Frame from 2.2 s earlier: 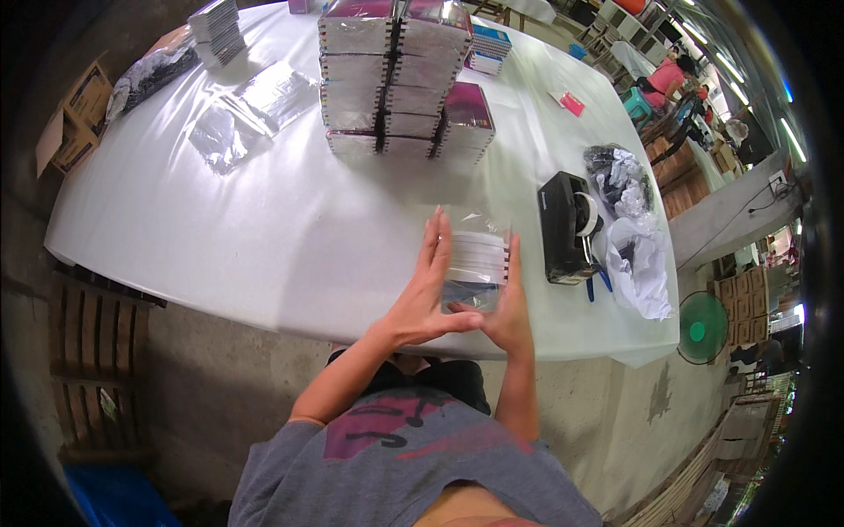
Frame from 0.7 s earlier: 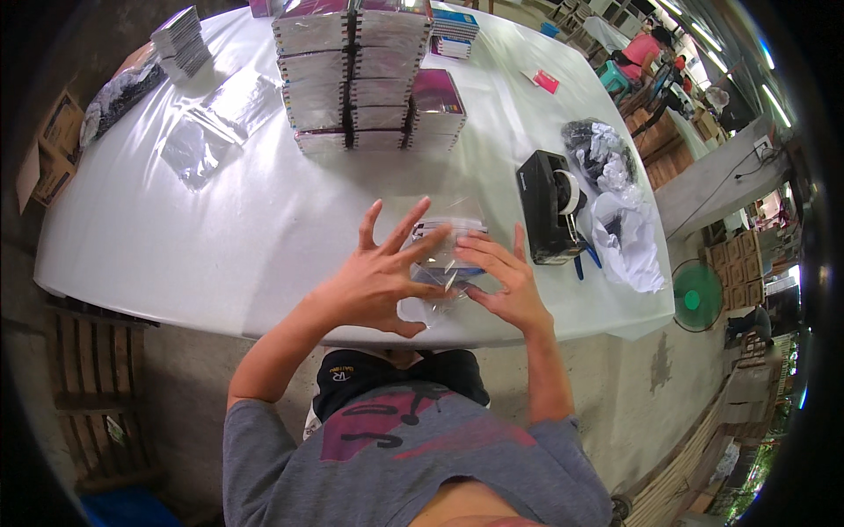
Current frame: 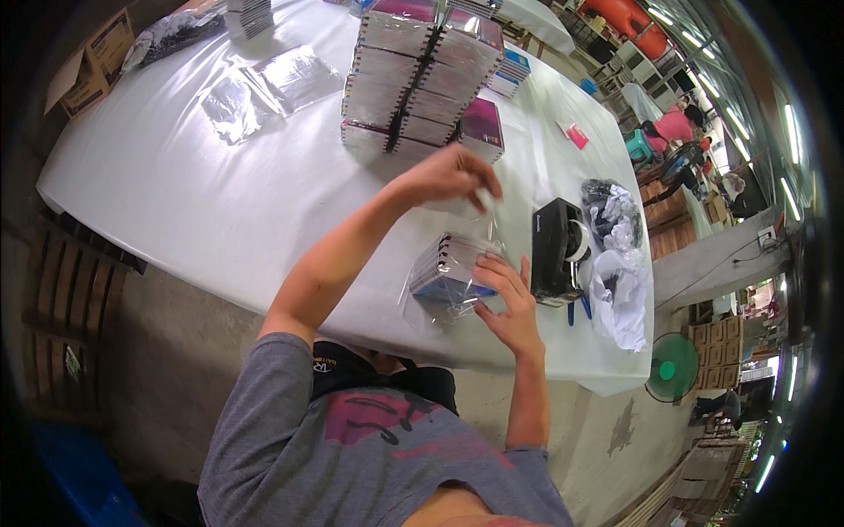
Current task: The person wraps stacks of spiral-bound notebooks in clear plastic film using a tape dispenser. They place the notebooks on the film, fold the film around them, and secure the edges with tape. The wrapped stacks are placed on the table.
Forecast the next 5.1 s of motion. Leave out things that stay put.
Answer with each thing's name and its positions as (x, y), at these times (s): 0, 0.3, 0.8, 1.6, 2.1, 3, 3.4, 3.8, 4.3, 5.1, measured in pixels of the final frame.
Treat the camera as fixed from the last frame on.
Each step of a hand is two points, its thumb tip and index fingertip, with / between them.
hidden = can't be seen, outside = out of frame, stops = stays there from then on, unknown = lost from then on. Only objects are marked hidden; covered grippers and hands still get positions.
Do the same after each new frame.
stack of spiral notebooks in clear plastic film: (452, 273) (452, 276) (461, 273) (463, 272) (466, 272) (457, 271) (459, 270) (471, 269) stops
left hand: (485, 187)/(499, 188) (468, 280)/(495, 250) (424, 305)/(469, 265) (413, 296)/(468, 266) (409, 293)/(469, 266) (402, 301)/(470, 282) (410, 288)/(468, 279) (471, 276)/(489, 285) (467, 293)/(476, 260) (477, 296)/(480, 256)
right hand: (476, 304)/(476, 273) (475, 305)/(476, 273) (566, 299)/(580, 282) (588, 287)/(581, 285) (583, 309)/(584, 305) (463, 257)/(480, 190) (496, 274)/(505, 214) (469, 301)/(482, 269) (477, 286)/(481, 268) (481, 290)/(488, 276)

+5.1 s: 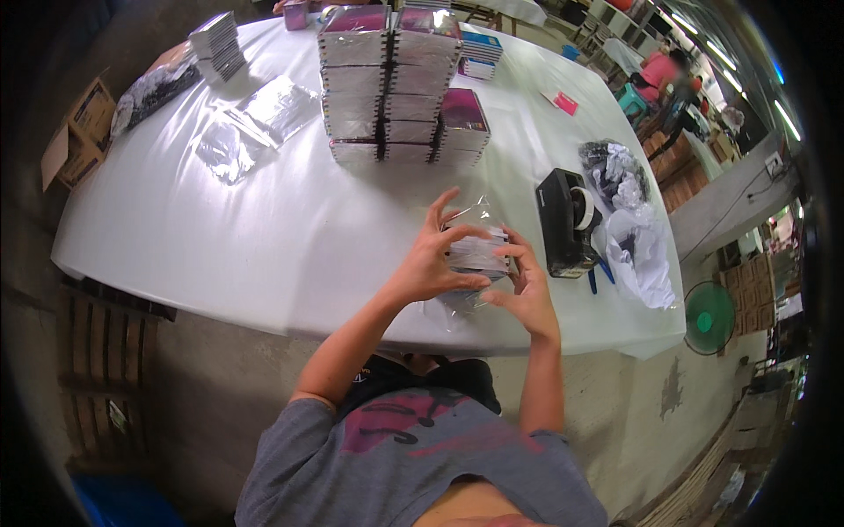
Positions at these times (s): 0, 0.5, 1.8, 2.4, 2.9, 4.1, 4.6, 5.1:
left hand: (488, 282)/(484, 241) (493, 272)/(489, 252) (482, 228)/(473, 185) (495, 176)/(468, 124) (473, 226)/(468, 219) (468, 266)/(477, 178) (457, 268)/(478, 247) (457, 267)/(478, 247)
right hand: (491, 274)/(495, 260) (502, 259)/(505, 246) (490, 238)/(499, 204) (488, 238)/(497, 189) (488, 233)/(498, 189) (497, 241)/(490, 236) (570, 267)/(568, 248) (591, 240)/(582, 247)

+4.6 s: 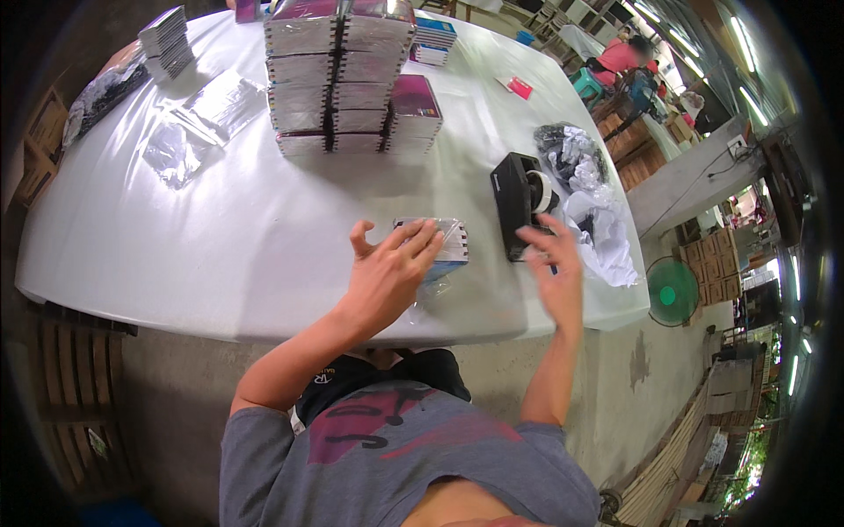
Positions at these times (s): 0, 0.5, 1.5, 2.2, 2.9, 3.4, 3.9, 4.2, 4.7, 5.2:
stack of spiral notebooks in clear plastic film: (433, 248) (435, 247) (435, 246) (434, 246) (432, 248) (434, 252) (433, 250) (430, 258) (430, 283) (409, 287)
left hand: (415, 261)/(436, 238) (415, 260)/(436, 238) (418, 263)/(438, 238) (419, 267)/(437, 215) (411, 276)/(442, 233) (412, 284)/(440, 232) (421, 286)/(450, 226) (447, 267)/(477, 195) (402, 315)/(398, 245) (426, 313)/(397, 297)
right hand: (531, 253)/(529, 235) (550, 225)/(541, 231) (561, 275)/(559, 276) (461, 243)/(436, 260) (439, 250)/(422, 266) (433, 260)/(423, 286) (416, 271)/(416, 295) (405, 284)/(413, 308) (428, 296)/(447, 248) (434, 302)/(443, 284)

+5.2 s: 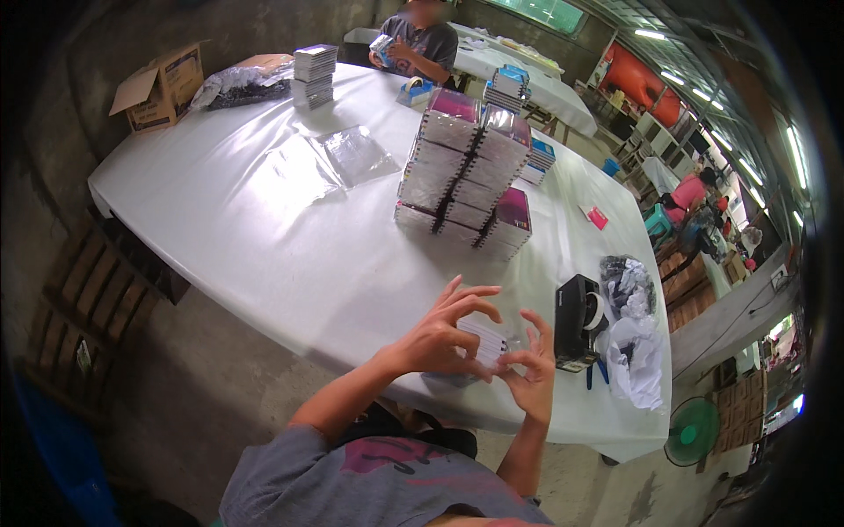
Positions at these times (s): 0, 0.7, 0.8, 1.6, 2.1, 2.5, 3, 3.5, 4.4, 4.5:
left hand: (482, 377)/(463, 357) (421, 350)/(422, 306) (455, 372)/(454, 307) (459, 388)/(504, 337) (498, 358)/(484, 350) (445, 368)/(428, 278) (482, 392)/(469, 290) (432, 379)/(424, 291) (469, 391)/(499, 357) (473, 399)/(505, 364)
right hand: (487, 374)/(500, 360) (535, 386)/(526, 343) (529, 385)/(516, 337) (477, 394)/(503, 338) (498, 360)/(509, 352) (518, 388)/(558, 324) (508, 389)/(535, 318) (520, 404)/(562, 336) (463, 387)/(471, 354) (463, 385)/(471, 352)

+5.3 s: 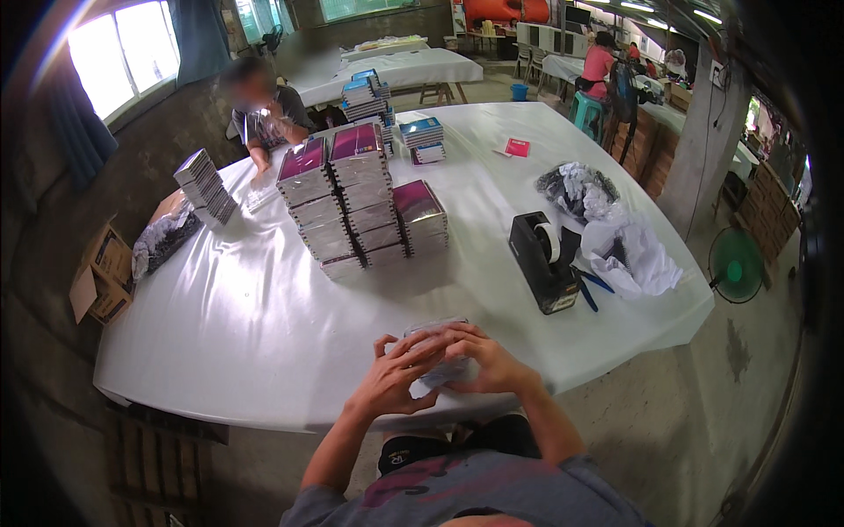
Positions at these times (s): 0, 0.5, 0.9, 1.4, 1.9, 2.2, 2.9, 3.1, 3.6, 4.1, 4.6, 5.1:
left hand: (434, 394)/(443, 345) (417, 396)/(426, 360) (421, 394)/(444, 351) (424, 396)/(450, 349) (424, 393)/(451, 348) (421, 393)/(448, 351) (414, 387)/(439, 350) (413, 387)/(438, 349) (388, 388)/(397, 341) (407, 386)/(441, 348) (420, 390)/(455, 347) (421, 387)/(455, 348)
right hand: (450, 385)/(438, 358) (451, 392)/(428, 370) (449, 401)/(433, 381) (448, 315)/(441, 310) (468, 317)/(457, 304) (432, 294)/(427, 284) (423, 299)/(414, 293) (452, 283)/(451, 271) (463, 390)/(451, 353) (463, 400)/(439, 379) (456, 317)/(446, 313) (536, 243)/(538, 230)

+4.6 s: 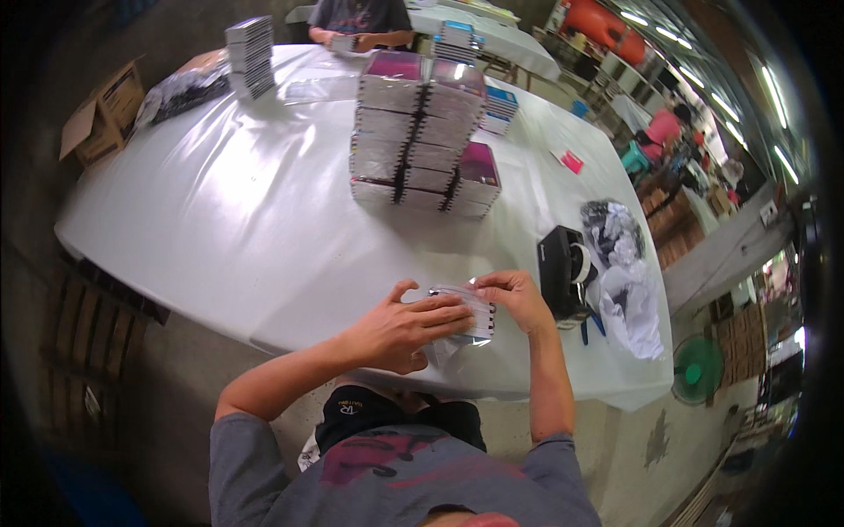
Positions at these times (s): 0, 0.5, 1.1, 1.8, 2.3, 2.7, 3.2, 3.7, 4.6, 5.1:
left hand: (415, 352)/(472, 324) (417, 349)/(472, 325) (412, 351)/(469, 326) (410, 345)/(467, 327) (407, 349)/(465, 328) (410, 350)/(467, 325) (407, 350)/(479, 333) (407, 349)/(477, 334) (467, 340)/(477, 325) (465, 332)/(471, 282)
right hand: (479, 294)/(470, 285) (578, 261)/(584, 250) (586, 298)/(581, 303) (596, 300)/(589, 299) (578, 321)/(580, 319) (574, 340)/(577, 340) (512, 307)/(533, 247) (480, 310)/(493, 238) (530, 323)/(546, 297) (467, 327)/(482, 310)

